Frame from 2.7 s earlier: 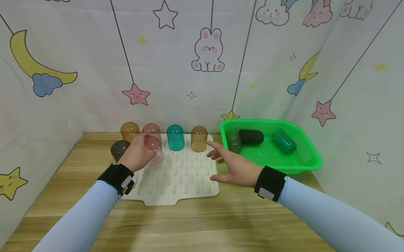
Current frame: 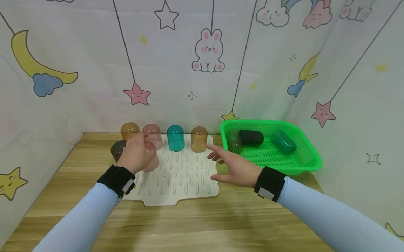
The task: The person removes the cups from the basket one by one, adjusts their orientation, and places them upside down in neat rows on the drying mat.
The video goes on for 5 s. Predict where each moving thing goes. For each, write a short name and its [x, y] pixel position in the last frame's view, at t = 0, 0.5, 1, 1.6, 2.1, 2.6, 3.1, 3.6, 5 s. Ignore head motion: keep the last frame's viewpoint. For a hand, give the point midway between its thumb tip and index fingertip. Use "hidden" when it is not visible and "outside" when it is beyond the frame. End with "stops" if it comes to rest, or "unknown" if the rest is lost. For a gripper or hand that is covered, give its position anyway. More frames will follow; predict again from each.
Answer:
left hand: [147, 141] [158, 143] [165, 150] [166, 152] [167, 153] [166, 155] stops
right hand: [205, 161] [216, 150] [233, 138] [238, 138] [237, 137] [234, 138] [233, 137] [231, 137] [237, 145]

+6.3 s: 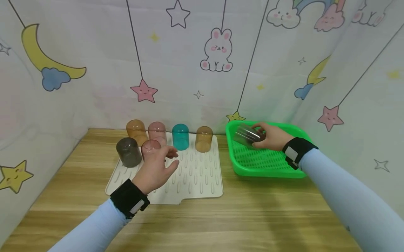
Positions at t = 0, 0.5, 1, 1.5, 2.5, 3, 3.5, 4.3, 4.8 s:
clear pale pink cup: [249, 137] [234, 143] [215, 157] [208, 166] [203, 173] [201, 172] [202, 167] stops
left hand: [175, 156] [178, 154] [185, 155] [193, 162] [195, 172] [195, 173] [194, 170] [194, 169] [192, 165]
right hand: [248, 136] [232, 143] [216, 156] [208, 164] [204, 165] [199, 162] stops

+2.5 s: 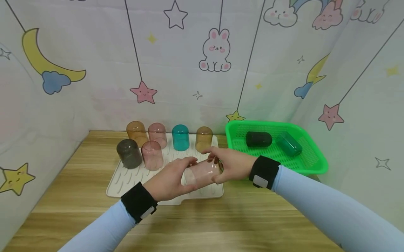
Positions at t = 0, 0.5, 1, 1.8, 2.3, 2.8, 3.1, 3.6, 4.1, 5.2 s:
clear pale pink cup: [202, 173] [200, 172] [201, 168] [202, 165] [203, 166] [204, 166] [203, 167] [204, 167] [203, 163] [182, 149]
left hand: [194, 172] [194, 173] [193, 170] [193, 169] [192, 165] [195, 157] [202, 160] [204, 162] [204, 161] [179, 143]
right hand: [203, 165] [198, 162] [198, 159] [199, 162] [199, 161] [200, 162] [200, 163] [200, 163] [201, 161] [209, 156]

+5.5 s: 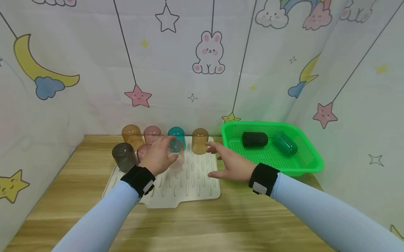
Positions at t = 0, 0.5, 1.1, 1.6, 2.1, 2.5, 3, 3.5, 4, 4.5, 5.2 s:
left hand: [173, 147] [172, 151] [172, 152] [171, 152] [172, 152] [172, 151] [172, 149] [175, 152] [177, 154] [177, 156] [178, 158]
right hand: [203, 159] [203, 160] [202, 160] [203, 161] [203, 162] [202, 161] [208, 153] [224, 141] [235, 136] [242, 135] [248, 138]

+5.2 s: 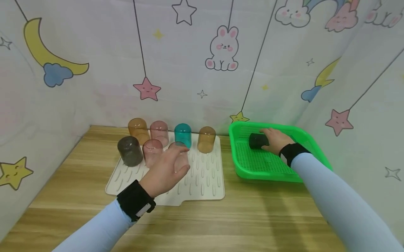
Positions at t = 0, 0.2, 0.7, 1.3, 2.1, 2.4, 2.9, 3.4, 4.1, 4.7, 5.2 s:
dark gray translucent cup: [261, 141] [260, 141] [259, 141] [259, 143] [260, 148] [260, 149] [260, 144] [255, 144] [231, 156] [218, 165] [216, 165]
left hand: [186, 157] [186, 158] [185, 159] [185, 159] [186, 161] [187, 161] [190, 161] [193, 160] [200, 157] [206, 161] [205, 163]
right hand: [256, 140] [256, 140] [254, 141] [254, 143] [256, 148] [255, 148] [253, 144] [248, 144] [225, 154] [211, 164] [208, 165]

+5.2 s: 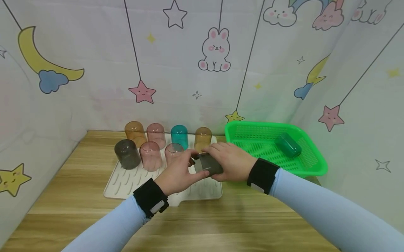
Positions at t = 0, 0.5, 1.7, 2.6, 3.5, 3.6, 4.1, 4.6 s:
left hand: [200, 162] [196, 162] [194, 167] [197, 169] [202, 157] [204, 158] [210, 160] [210, 154]
right hand: [204, 164] [209, 158] [209, 156] [205, 155] [207, 159] [207, 160] [208, 159] [216, 151]

